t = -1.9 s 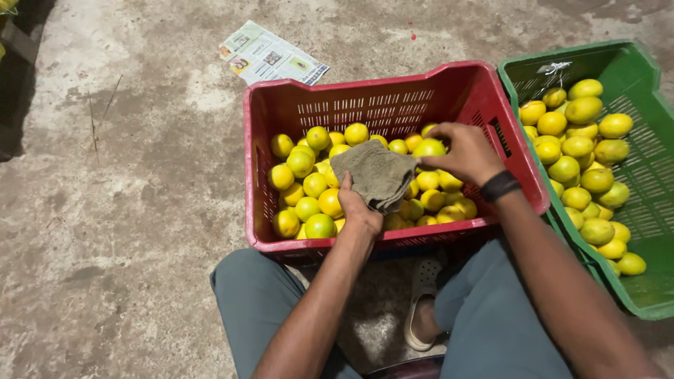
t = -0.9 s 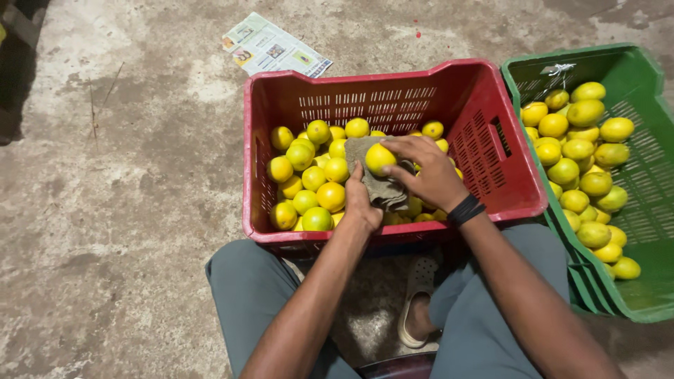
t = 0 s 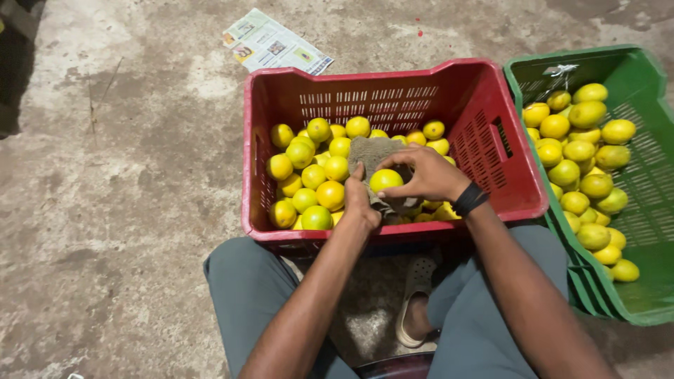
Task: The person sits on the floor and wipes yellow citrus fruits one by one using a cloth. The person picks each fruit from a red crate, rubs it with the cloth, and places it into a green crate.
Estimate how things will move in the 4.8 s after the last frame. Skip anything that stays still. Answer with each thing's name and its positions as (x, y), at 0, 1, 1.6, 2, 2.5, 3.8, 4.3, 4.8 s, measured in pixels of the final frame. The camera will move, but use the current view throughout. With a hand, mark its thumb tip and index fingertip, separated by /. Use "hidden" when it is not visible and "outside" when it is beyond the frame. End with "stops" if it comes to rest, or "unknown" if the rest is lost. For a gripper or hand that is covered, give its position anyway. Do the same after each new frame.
grey-brown cloth: (376, 168) (359, 166) (359, 164) (357, 164) (358, 168) (368, 168) stops
yellow citrus fruit: (386, 183) (373, 175) (374, 177) (375, 169) (380, 161) (388, 157) stops
left hand: (359, 163)/(383, 160) (349, 166)/(375, 163) (344, 166)/(372, 159) (344, 163)/(370, 155) (344, 164)/(368, 156) (353, 159)/(380, 155) stops
right hand: (385, 196)/(381, 172) (369, 185)/(371, 157) (371, 190)/(365, 159) (369, 181)/(370, 153) (370, 176)/(378, 146) (385, 176)/(393, 138) (390, 177)/(376, 141) (381, 174)/(381, 142)

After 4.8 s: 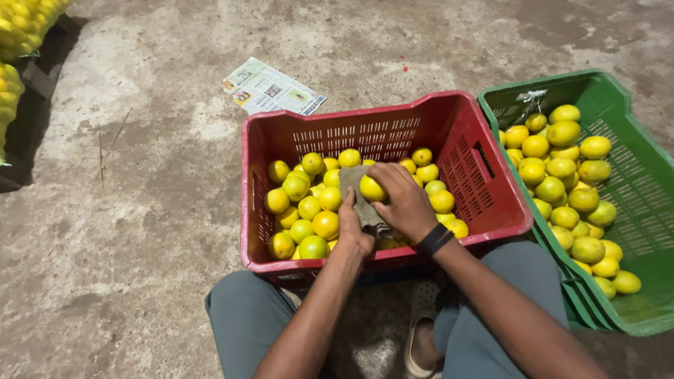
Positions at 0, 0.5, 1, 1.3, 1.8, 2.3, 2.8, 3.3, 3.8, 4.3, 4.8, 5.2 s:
grey-brown cloth: (359, 194) (358, 198) (366, 198) (364, 197) (373, 193) (354, 180) (312, 174) (341, 177) (344, 174) (351, 176) (350, 176) (343, 169)
yellow citrus fruit: (373, 186) (371, 188) (381, 184) (379, 194) (434, 163) (511, 144) stops
yellow-green citrus fruit: hidden hidden hidden hidden hidden hidden hidden (379, 223) (363, 186) (358, 199) (354, 197) (359, 171)
left hand: (349, 187)/(372, 182) (347, 188)/(371, 186) (348, 187)/(371, 185) (346, 187)/(372, 185) (348, 186)/(371, 182) (329, 183)/(343, 172) (286, 178)/(309, 163) (311, 176)/(330, 165) (329, 179)/(358, 170) (332, 181)/(359, 173) (330, 183)/(362, 177) (329, 176)/(354, 164)
right hand: (374, 201)/(372, 171) (374, 205)/(374, 172) (378, 202)/(379, 167) (380, 202)/(379, 179) (427, 176)/(431, 147) (398, 214)/(385, 183) (360, 253)/(356, 215) (374, 234)/(383, 204) (364, 202)/(359, 170) (363, 206)/(356, 182) (360, 205)/(357, 184) (357, 193)/(359, 155)

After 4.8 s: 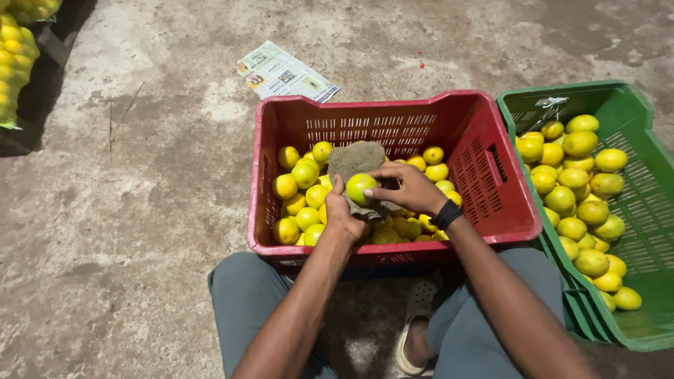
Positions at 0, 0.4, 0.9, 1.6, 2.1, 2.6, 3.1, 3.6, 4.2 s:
grey-brown cloth: (358, 168) (352, 161) (355, 162) (355, 166) (347, 166) (349, 177) (343, 173) (357, 168) (354, 166)
yellow-green citrus fruit: (361, 189) (370, 163) (367, 169) (366, 175) (355, 181) (364, 168) (352, 175) (362, 192) (367, 179)
left hand: (338, 174)/(370, 171) (337, 166)/(363, 157) (341, 168)/(367, 160) (341, 174)/(369, 166) (335, 174)/(362, 167) (338, 176)/(364, 167) (333, 180)/(356, 168) (341, 174)/(371, 169) (337, 171)/(362, 161)
right hand: (367, 198)/(366, 177) (365, 185)/(371, 147) (373, 185)/(377, 156) (369, 199)/(370, 161) (360, 204)/(356, 170) (362, 191)/(363, 157) (361, 191)/(360, 162) (371, 200)/(365, 174) (371, 191)/(375, 150)

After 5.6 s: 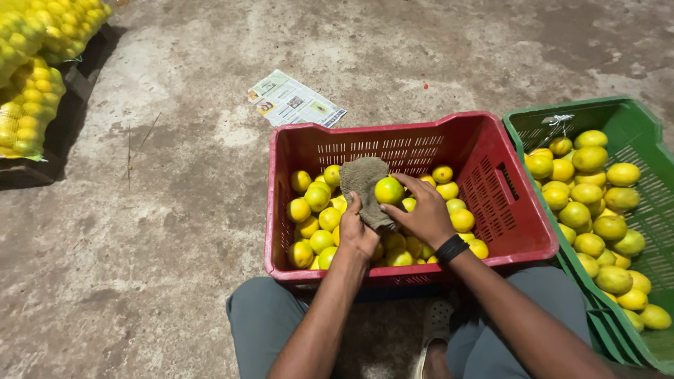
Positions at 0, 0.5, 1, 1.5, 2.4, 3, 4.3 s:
grey-brown cloth: (365, 189) (367, 193) (346, 195) (337, 191) (372, 206) (377, 202) (388, 211)
yellow-green citrus fruit: (389, 191) (436, 197) (583, 138) stops
left hand: (350, 191)/(369, 181) (345, 195)/(366, 185) (320, 194)/(338, 180) (313, 196)/(330, 180) (358, 196)/(380, 189) (359, 190)/(384, 183) (362, 187)/(392, 180)
right hand: (382, 209)/(393, 174) (444, 217)/(436, 179) (395, 207)/(390, 177) (363, 219)/(352, 189) (383, 215)/(389, 178) (380, 207)/(392, 175) (389, 205)/(389, 173)

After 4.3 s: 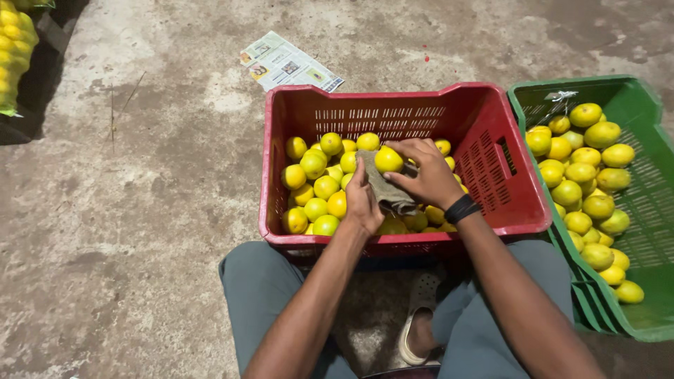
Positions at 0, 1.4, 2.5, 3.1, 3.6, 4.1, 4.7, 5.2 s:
grey-brown cloth: (383, 183) (369, 171) (366, 175) (358, 168) (362, 177) (370, 178) (372, 182) (365, 182)
yellow citrus fruit: (389, 160) (377, 173) (375, 166) (365, 173) (367, 166) (377, 168) (378, 171) (378, 165)
left hand: (358, 157)/(389, 152) (356, 166)/(381, 162) (353, 164)/(377, 156) (339, 164)/(365, 154) (344, 166)/(365, 155) (346, 165)/(372, 158) (343, 160)/(374, 154) (350, 170)/(374, 164)
right hand: (386, 176)/(387, 143) (380, 190)/(382, 157) (374, 184)/(381, 152) (374, 190)/(373, 160) (372, 185)/(369, 151) (379, 176)/(380, 150) (376, 187)/(383, 158) (383, 179)/(383, 151)

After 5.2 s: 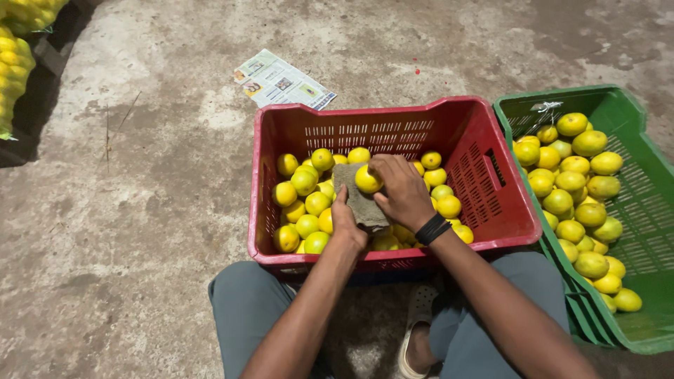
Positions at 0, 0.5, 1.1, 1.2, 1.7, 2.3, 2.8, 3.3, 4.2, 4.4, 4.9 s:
grey-brown cloth: (359, 196) (355, 185) (350, 182) (351, 182) (351, 181) (340, 182) (308, 172) (355, 176) (362, 189) stops
yellow citrus fruit: (369, 179) (363, 188) (359, 196) (360, 197) (357, 198) (549, 165) stops
yellow-green citrus fruit: hidden hidden hidden hidden hidden hidden (359, 209) (412, 177) (374, 183) (377, 195) (376, 194)
left hand: (343, 184)/(367, 177) (341, 182)/(365, 174) (336, 185)/(360, 178) (334, 184)/(358, 176) (333, 190)/(358, 183) (314, 188)/(330, 177) (297, 180)/(297, 166) (340, 174)/(348, 167) (351, 180)/(374, 173) (352, 180)/(378, 175) (352, 185)/(379, 179)
right hand: (375, 193)/(374, 165) (366, 206)/(358, 181) (357, 211)/(351, 178) (360, 213)/(352, 182) (358, 212)/(356, 182) (485, 136)/(506, 116) (369, 228)/(359, 196) (409, 200)/(409, 163) (371, 201)/(375, 170) (379, 207)/(372, 180) (375, 210)/(373, 181)

